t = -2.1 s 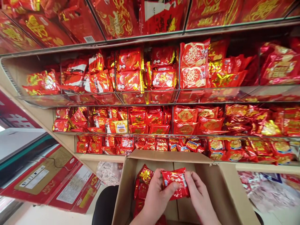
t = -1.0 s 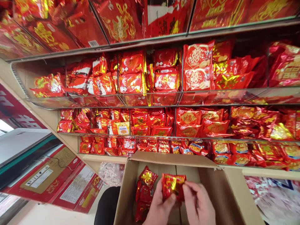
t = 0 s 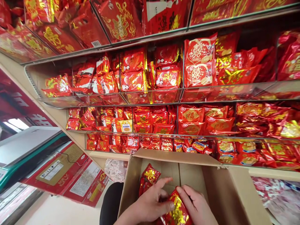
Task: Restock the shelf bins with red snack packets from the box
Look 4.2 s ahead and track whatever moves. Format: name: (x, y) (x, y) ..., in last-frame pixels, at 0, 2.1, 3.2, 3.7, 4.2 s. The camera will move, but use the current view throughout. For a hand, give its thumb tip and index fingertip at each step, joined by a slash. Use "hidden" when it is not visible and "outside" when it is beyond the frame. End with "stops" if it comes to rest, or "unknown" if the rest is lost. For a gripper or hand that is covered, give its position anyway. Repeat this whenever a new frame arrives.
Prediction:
red and gold snack packet: (177, 211) (142, 121) (141, 117) stops
red and gold snack packet: (151, 174) (151, 174) (163, 183) (177, 184) (179, 190)
left hand: (176, 206)/(173, 181) (148, 121)/(146, 121) (162, 182)/(161, 175) (171, 172)/(169, 176) (167, 169)/(166, 179)

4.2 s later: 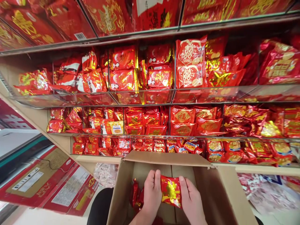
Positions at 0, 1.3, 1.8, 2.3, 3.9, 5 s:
red and gold snack packet: (171, 191) (153, 119) (155, 117) (157, 118) (151, 117) (152, 117)
red and gold snack packet: (146, 195) (146, 195) (146, 195) (146, 195) (146, 195) (151, 199)
left hand: (159, 169)/(158, 180) (148, 123)/(144, 119) (150, 112)/(148, 108) (152, 117)/(155, 115) (152, 137)/(159, 130) (151, 201)/(155, 191)

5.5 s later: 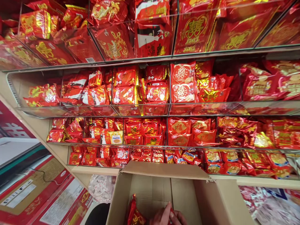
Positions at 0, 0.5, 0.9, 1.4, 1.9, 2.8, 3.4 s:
red and gold snack packet: (158, 217) (169, 213) (170, 206) (175, 206) (163, 205) (167, 189) (167, 202)

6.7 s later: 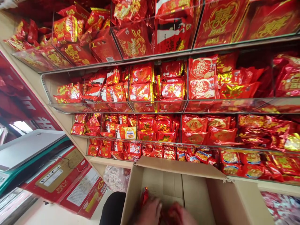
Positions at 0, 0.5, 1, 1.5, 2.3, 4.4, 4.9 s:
red and gold snack packet: (166, 217) (176, 196) (173, 200) (178, 213) (173, 183) (161, 123) (163, 124)
red and gold snack packet: hidden hidden hidden hidden hidden (137, 194) (150, 198)
left hand: (161, 205)/(163, 200) (170, 180)/(168, 182) (162, 182)/(162, 196) (172, 199)/(173, 202) (174, 183)/(169, 181) unknown

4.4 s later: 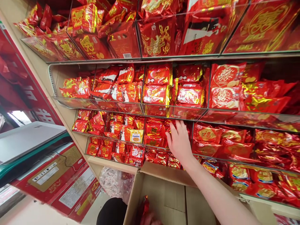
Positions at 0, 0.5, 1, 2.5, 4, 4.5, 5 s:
red and gold snack packet: (145, 209) (156, 214) (164, 217) (180, 195) (153, 129) stops

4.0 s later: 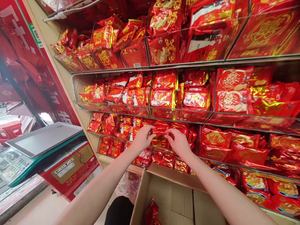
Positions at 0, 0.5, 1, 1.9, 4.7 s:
red and gold snack packet: (152, 214) (152, 214) (152, 214) (152, 214) (176, 220)
left hand: (155, 135)/(156, 129) (161, 139)/(161, 129) (158, 139)/(161, 129) (156, 139)/(155, 137) (177, 215)/(174, 215)
right hand: (167, 135)/(165, 134) (168, 130)/(166, 129) (165, 138)/(166, 134) (167, 139)/(170, 141) (184, 210)/(181, 211)

